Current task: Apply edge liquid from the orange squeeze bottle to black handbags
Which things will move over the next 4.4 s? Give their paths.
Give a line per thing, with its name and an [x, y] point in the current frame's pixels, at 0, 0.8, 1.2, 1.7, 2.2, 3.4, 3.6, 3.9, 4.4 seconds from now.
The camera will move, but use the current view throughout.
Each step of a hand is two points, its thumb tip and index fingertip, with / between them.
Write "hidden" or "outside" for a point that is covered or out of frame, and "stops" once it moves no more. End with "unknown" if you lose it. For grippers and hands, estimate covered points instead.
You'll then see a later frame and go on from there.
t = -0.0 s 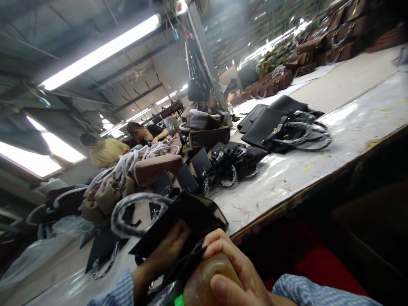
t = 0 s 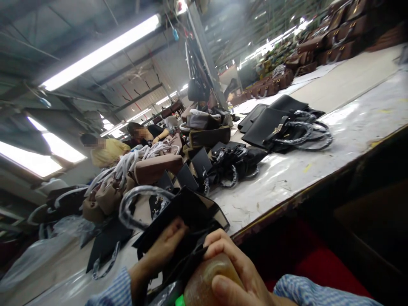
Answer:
black handbag with plastic-wrapped handles: [180, 247] [169, 255] [162, 266] [160, 274] [148, 257] [174, 305] [176, 304] [176, 303] [179, 293]
orange squeeze bottle with green nozzle: [212, 283] [204, 283] [210, 286] [246, 235] [253, 215] [225, 227] [226, 229] [226, 233] [225, 228]
left hand: [190, 226]/[185, 233] [174, 216]/[167, 217] [176, 228]/[167, 213] [167, 226]/[164, 215] [139, 228]/[141, 221] [181, 254]/[178, 250] [181, 254]/[179, 248] [182, 254]/[180, 248] [183, 248]/[182, 240]
right hand: [218, 286]/[206, 267] [208, 279]/[198, 266] [213, 278]/[202, 269] [241, 218]/[231, 221] [247, 198]/[239, 201] [223, 224]/[220, 218] [224, 227]/[220, 222] [225, 232]/[219, 226] [223, 231]/[218, 224]

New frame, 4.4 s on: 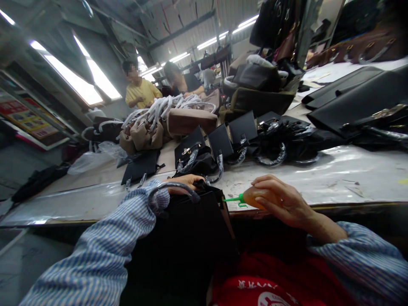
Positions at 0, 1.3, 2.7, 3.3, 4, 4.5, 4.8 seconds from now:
black handbag with plastic-wrapped handles: [193, 227] [193, 229] [243, 180] stops
orange squeeze bottle with green nozzle: [259, 198] [261, 205] outside [364, 149] [349, 149] stops
left hand: [203, 197]/[203, 191] [198, 192]/[204, 189] [254, 142]/[261, 142] [246, 144]/[253, 142] stops
right hand: [255, 200]/[252, 192] [258, 201]/[254, 196] outside [362, 146]/[359, 140] [344, 144]/[339, 140] [344, 148]/[339, 143] [346, 149]/[341, 143]

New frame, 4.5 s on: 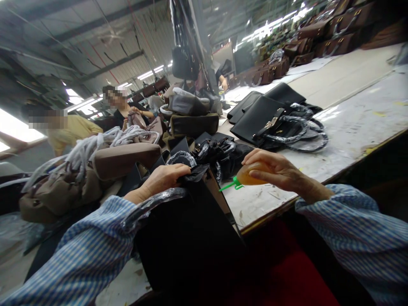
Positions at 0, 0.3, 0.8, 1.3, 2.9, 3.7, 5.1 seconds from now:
black handbag with plastic-wrapped handles: [187, 232] [186, 233] [187, 232] [185, 233] [189, 211] [186, 231] [195, 235]
orange squeeze bottle with green nozzle: [253, 174] [253, 173] [256, 173] [260, 183] [265, 191] [264, 190] [270, 204]
left hand: [183, 181]/[190, 178] [181, 181]/[190, 177] [183, 181]/[189, 178] [183, 180]/[189, 178] [185, 177]/[190, 176] [182, 184]/[188, 179] [181, 193]/[191, 188]
right hand: [248, 175]/[245, 169] [250, 175]/[246, 168] [252, 174]/[249, 166] [255, 185]/[252, 178] [257, 195]/[253, 188] [259, 194]/[256, 186] [261, 199]/[259, 197]

